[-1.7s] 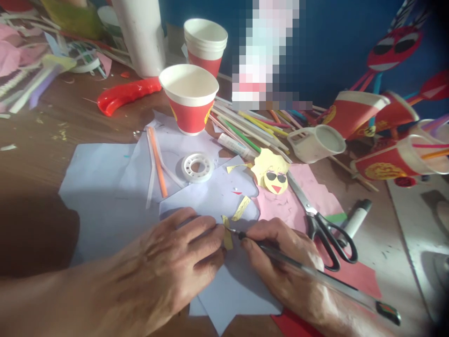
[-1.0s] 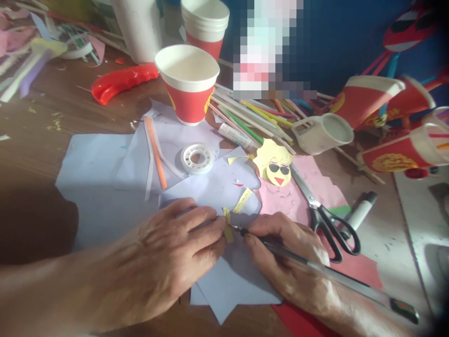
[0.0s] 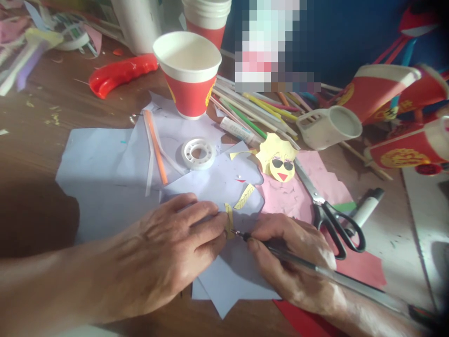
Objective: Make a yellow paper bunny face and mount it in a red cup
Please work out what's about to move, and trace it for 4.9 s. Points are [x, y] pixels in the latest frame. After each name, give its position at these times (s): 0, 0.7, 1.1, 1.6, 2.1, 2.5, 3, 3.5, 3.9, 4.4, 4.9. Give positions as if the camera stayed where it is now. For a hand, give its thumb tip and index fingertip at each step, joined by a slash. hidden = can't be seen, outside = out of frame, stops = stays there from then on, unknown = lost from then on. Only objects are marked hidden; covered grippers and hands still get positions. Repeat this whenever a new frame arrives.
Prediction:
black and clear pen: [333, 276] [333, 280] [335, 280] [341, 259] [336, 274] [336, 275] [339, 274] [332, 264] [333, 269] [334, 267] [333, 271]
left hand: [207, 255]/[217, 249] [210, 254]/[217, 249] [211, 250]/[219, 251] [214, 251]/[223, 249] [209, 248]/[221, 248] [213, 246]/[220, 249] [210, 250]/[220, 246] [206, 252]/[219, 247] stops
right hand: [255, 240]/[258, 247] [257, 247]/[260, 259] [257, 247]/[260, 257] [262, 240]/[267, 244] [255, 243]/[260, 253] [255, 244]/[260, 253] [257, 239]/[262, 250] [257, 237]/[262, 248] [256, 235]/[260, 246] [257, 240]/[262, 251] [257, 245]/[261, 256]

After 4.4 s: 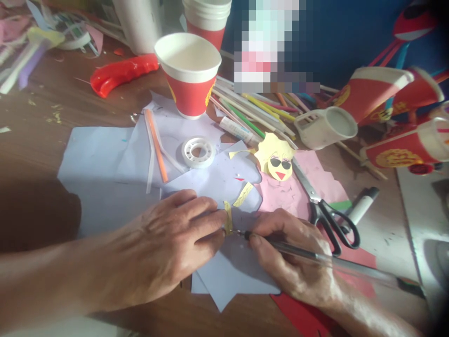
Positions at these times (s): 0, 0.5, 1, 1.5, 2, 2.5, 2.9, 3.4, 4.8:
black and clear pen: [328, 260] [327, 264] [325, 264] [324, 266] [325, 259] [326, 262] [324, 263] [320, 259] [319, 257]

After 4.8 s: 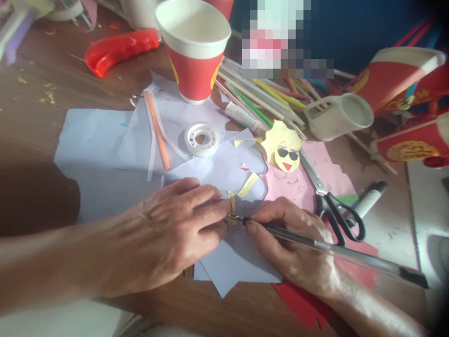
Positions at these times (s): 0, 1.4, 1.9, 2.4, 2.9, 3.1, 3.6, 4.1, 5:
black and clear pen: [328, 248] [329, 246] [330, 240] [331, 244] [333, 244] [332, 242] [330, 244] [328, 245] [335, 240]
left hand: [211, 233]/[220, 234] [213, 232]/[226, 229] [204, 229]/[223, 230] [205, 230]/[222, 230] [205, 230]/[221, 231] [205, 229]/[222, 231] [204, 230]/[223, 230] [201, 231]/[218, 234] [199, 227]/[225, 229]
right hand: [252, 220]/[258, 231] [253, 218]/[258, 227] [255, 219]/[262, 224] [256, 219]/[262, 226] [257, 215]/[262, 224] [258, 213]/[263, 222] [256, 217]/[261, 226] [254, 216]/[259, 226] [258, 216]/[264, 219]

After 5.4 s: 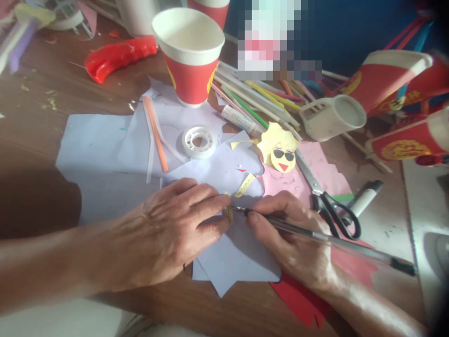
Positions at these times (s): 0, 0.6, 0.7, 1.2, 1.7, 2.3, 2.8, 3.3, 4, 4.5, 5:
black and clear pen: [321, 238] [322, 240] [321, 239] [319, 237] [313, 238] [324, 236] [316, 236] [316, 237] [312, 237] [321, 234] [315, 235]
right hand: [252, 215]/[257, 220] [253, 210]/[258, 217] [253, 210]/[257, 216] [250, 213]/[253, 219] [245, 212]/[250, 216] [255, 212]/[258, 217] [250, 208]/[254, 215] [251, 207]/[257, 213] [246, 210]/[251, 215] [252, 208]/[255, 209] [248, 206]/[252, 210]

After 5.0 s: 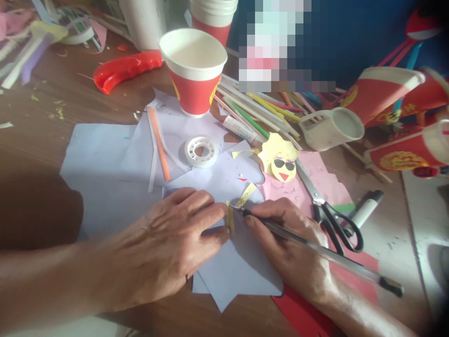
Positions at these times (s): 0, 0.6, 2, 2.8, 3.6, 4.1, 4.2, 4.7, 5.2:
black and clear pen: [317, 249] [324, 245] hidden [262, 289] [254, 248] [272, 248] [270, 241] stops
round yellow paper face with sunglasses: [283, 168] [283, 168] [283, 168] [283, 168] [283, 168] [283, 168] [283, 168] [280, 170] [283, 178]
black pen cap: hidden hidden [183, 204] [188, 195] [189, 209] [194, 209] [194, 207] hidden hidden
left hand: [204, 237]/[225, 236] [207, 236]/[223, 239] [193, 208]/[204, 210] [208, 196]/[209, 192] [206, 203]/[214, 179] [207, 204]/[215, 194] [207, 202]/[213, 195] [200, 189]/[208, 197] [260, 239]/[255, 257]
right hand: [250, 217]/[254, 220] [257, 219]/[262, 219] [394, 205]/[403, 197] [282, 250]/[254, 243] [271, 246]/[255, 226] [271, 220]/[267, 208] [290, 192]/[285, 187] [292, 159]/[279, 159] [297, 166]/[288, 168]

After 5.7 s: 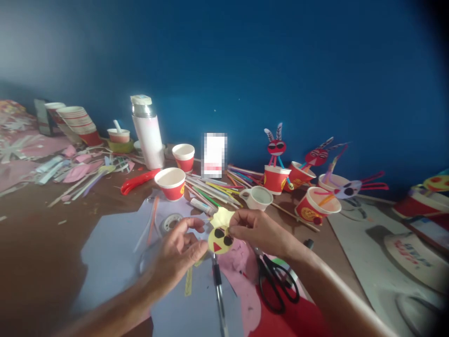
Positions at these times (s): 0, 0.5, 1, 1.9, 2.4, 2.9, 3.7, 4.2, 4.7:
black and clear pen: [220, 298] [220, 298] [224, 311] [236, 274] [237, 275] [233, 277] stops
round yellow paper face with sunglasses: [220, 241] [193, 259] [194, 319] [195, 272] [203, 291] stops
left hand: [206, 240]/[204, 232] [180, 264]/[187, 265] [180, 330]/outside [192, 263]/[185, 276] [195, 304]/[205, 305] [195, 295]/[204, 306] [201, 294]/[210, 302] [204, 305]/[210, 306] [200, 298]/[206, 311]
right hand: [231, 230]/[232, 236] [221, 246]/[218, 250] [217, 287]/[230, 283] [235, 255]/[246, 267] [235, 260]/[240, 267] [228, 257]/[234, 266] [251, 226]/[259, 238] [263, 219]/[267, 230] [292, 217]/[286, 213]

